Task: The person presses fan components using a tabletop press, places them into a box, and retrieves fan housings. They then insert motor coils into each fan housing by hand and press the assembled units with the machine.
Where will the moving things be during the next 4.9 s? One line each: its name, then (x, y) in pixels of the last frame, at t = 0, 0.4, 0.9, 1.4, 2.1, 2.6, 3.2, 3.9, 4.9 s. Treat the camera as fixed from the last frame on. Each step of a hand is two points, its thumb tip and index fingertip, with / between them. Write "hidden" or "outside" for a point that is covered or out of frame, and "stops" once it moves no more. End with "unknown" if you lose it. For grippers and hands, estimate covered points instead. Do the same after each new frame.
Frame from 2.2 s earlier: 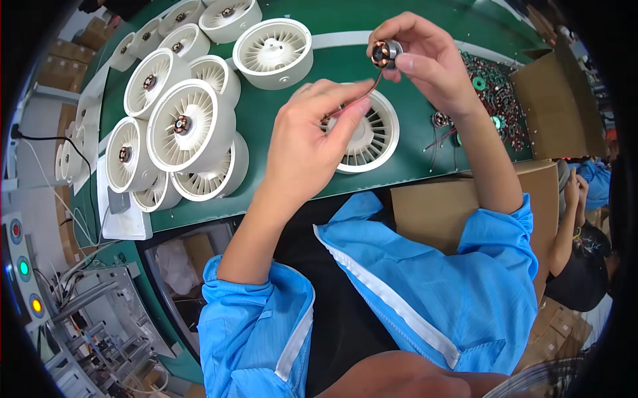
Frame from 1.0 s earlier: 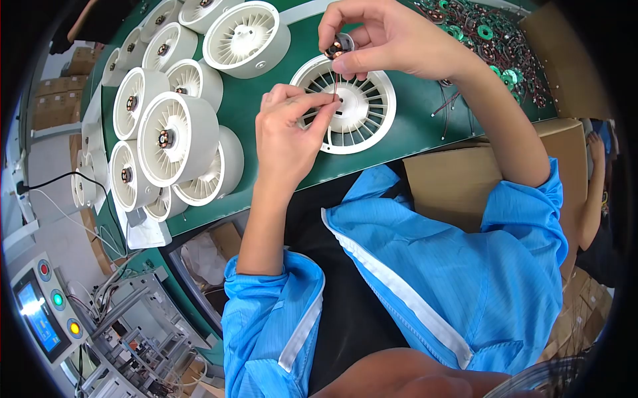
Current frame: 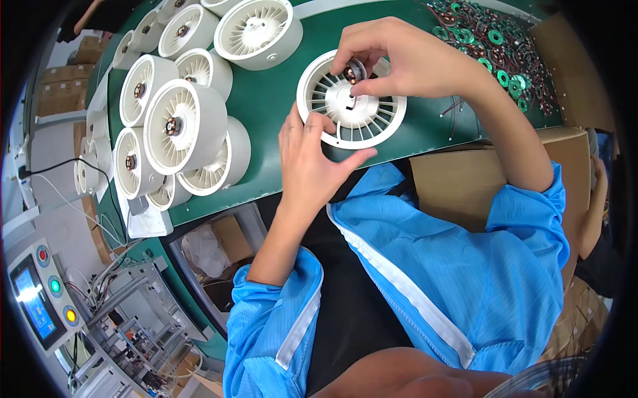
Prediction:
copper motor coil with wires: (354, 72) (347, 84) (342, 93) (207, 83) (171, 127) stops
white fan housing: (352, 99) (340, 97) (332, 100) (206, 94) (181, 127) stops
white fan housing: (258, 32) (258, 32) (258, 32) (258, 32) (258, 32) (258, 32) (300, 18) (408, 93) (396, 49)
copper motor coil with wires: hidden hidden hidden hidden hidden hidden hidden (460, 74) outside
white fan housing: hidden hidden hidden hidden outside (339, 97) (296, 110) stops
left hand: (368, 156)/(334, 124) (356, 155)/(312, 129) (339, 177)/(290, 148) (217, 188)/(154, 189) (111, 201)/(93, 212) (355, 157)/(319, 131) (326, 129)/(255, 80) (376, 128)/(380, 95) (390, 36)/(376, 35)
right hand: (360, 91)/(338, 72) (349, 111)/(332, 88) (357, 110)/(313, 92) outside outside (401, 124)/(385, 94) (345, 63)/(343, 31) (464, 84)/(456, 67) (404, 14)/outside

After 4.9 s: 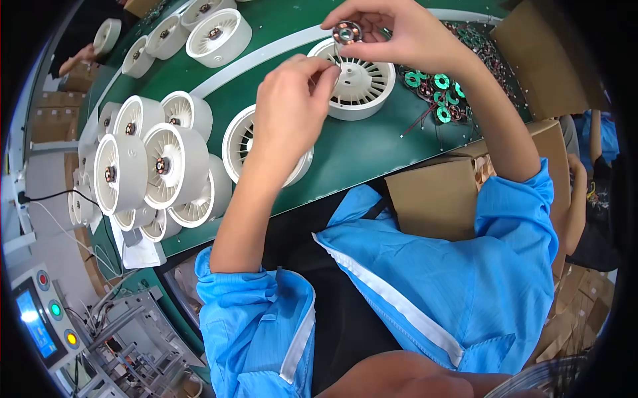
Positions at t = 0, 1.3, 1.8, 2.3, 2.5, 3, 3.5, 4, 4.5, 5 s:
white fan housing: (351, 78) (351, 78) (347, 76) (330, 73) (321, 92) (191, 173) (167, 352) (164, 344) (169, 340) (167, 339)
copper motor coil with wires: (347, 33) (358, 31) (359, 58) (339, 65) (329, 87) (205, 159) (166, 350) (164, 346) stops
white fan housing: hidden hidden hidden hidden hidden hidden hidden hidden (60, 119) outside
left hand: (339, 74)/(329, 73) (351, 61)/(343, 59) (351, 122)/(323, 92) (333, 132)/(307, 99) (325, 166)/(299, 131) (233, 244)/(138, 202) (183, 360)/(177, 355) (176, 355)/(172, 340) (176, 352)/(178, 334) (175, 354)/(180, 336)
right hand: (347, 52)/(331, 31) (365, 43)/(357, 26) (363, 71)/(360, 57) (352, 82)/(319, 59) (344, 104)/(302, 83) (230, 115)/(214, 92) (152, 333)/(152, 326) (139, 328)/(140, 321) (68, 244)/(66, 226) outside

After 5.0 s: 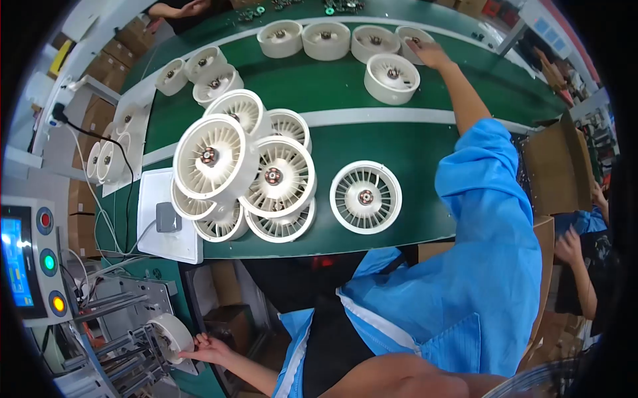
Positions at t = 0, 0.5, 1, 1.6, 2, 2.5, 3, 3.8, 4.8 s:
white fan housing: (169, 338) (168, 337) (208, 288) (449, 91) (460, 97) stops
copper motor coil with wires: (164, 345) (165, 343) (208, 295) (445, 79) hidden hidden hidden hidden (471, 89)
white fan housing: (392, 78) (397, 77) (349, 132) (343, 132) stops
white fan housing: (414, 43) (455, 88) (411, 145) (406, 138) stops
white fan housing: (375, 43) (375, 43) (375, 43) (375, 43) (392, 47) (302, 240) (183, 323) (171, 333) (170, 342)
white fan housing: (326, 40) (326, 40) (326, 40) (326, 40) (326, 40) (326, 40) (326, 40) (326, 40) (370, 41)
left hand: (176, 355)/(186, 339) (172, 353)/(168, 339) (223, 317)/(208, 298) (366, 250)/(360, 226) (365, 238)/(354, 216) (253, 349)/(241, 254) (199, 353)/(182, 346) (180, 357)/(178, 340) (178, 356)/(181, 332)
right hand: (405, 44)/(415, 48) (416, 79)/(431, 77) (375, 129)/(391, 117) (442, 89)/(452, 85) (398, 59)/(401, 48) (358, 262)/(335, 273) (174, 324)/(162, 311) (167, 343)/(160, 345) (360, 44)/(363, 35)

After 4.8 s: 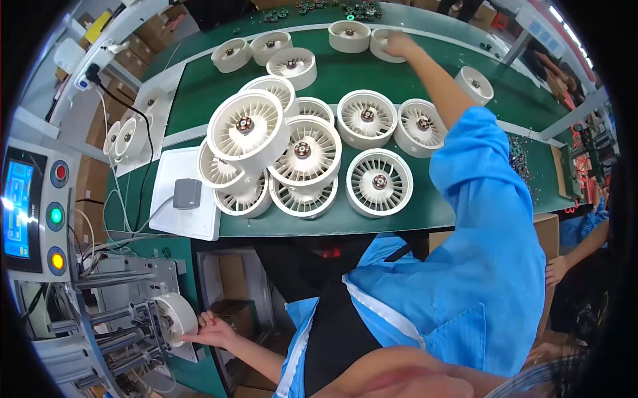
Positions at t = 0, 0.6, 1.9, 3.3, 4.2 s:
white fan housing: (174, 318) (176, 319) (467, 84) stops
white fan housing: (388, 45) (402, 119) (375, 137) (386, 138) (386, 138)
white fan housing: (248, 128) (248, 128) (236, 145) (168, 321) (175, 319)
left hand: (180, 338)/(186, 313) (176, 330)/(174, 317) (264, 184)/(232, 174) (182, 332)/(180, 317) (177, 333)/(192, 319)
right hand: (379, 46)/(382, 38) (420, 135)/(416, 124) (392, 95)/(384, 75) (158, 298)/(154, 290) (352, 74)/(351, 68)

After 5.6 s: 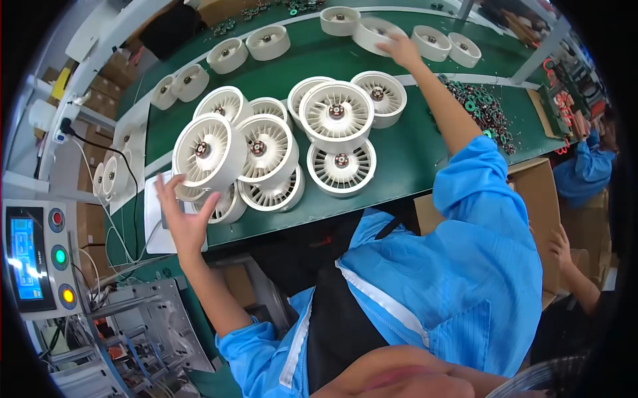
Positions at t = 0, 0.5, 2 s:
white fan housing: (378, 36) (311, 92) hidden
white fan housing: (207, 152) (206, 192) (183, 328)
left hand: (212, 194)/(179, 179) (224, 242)/(190, 254) (192, 343)/(200, 328)
right hand: (373, 45)/(385, 35) (218, 221)/(208, 173) (155, 312)/(148, 302)

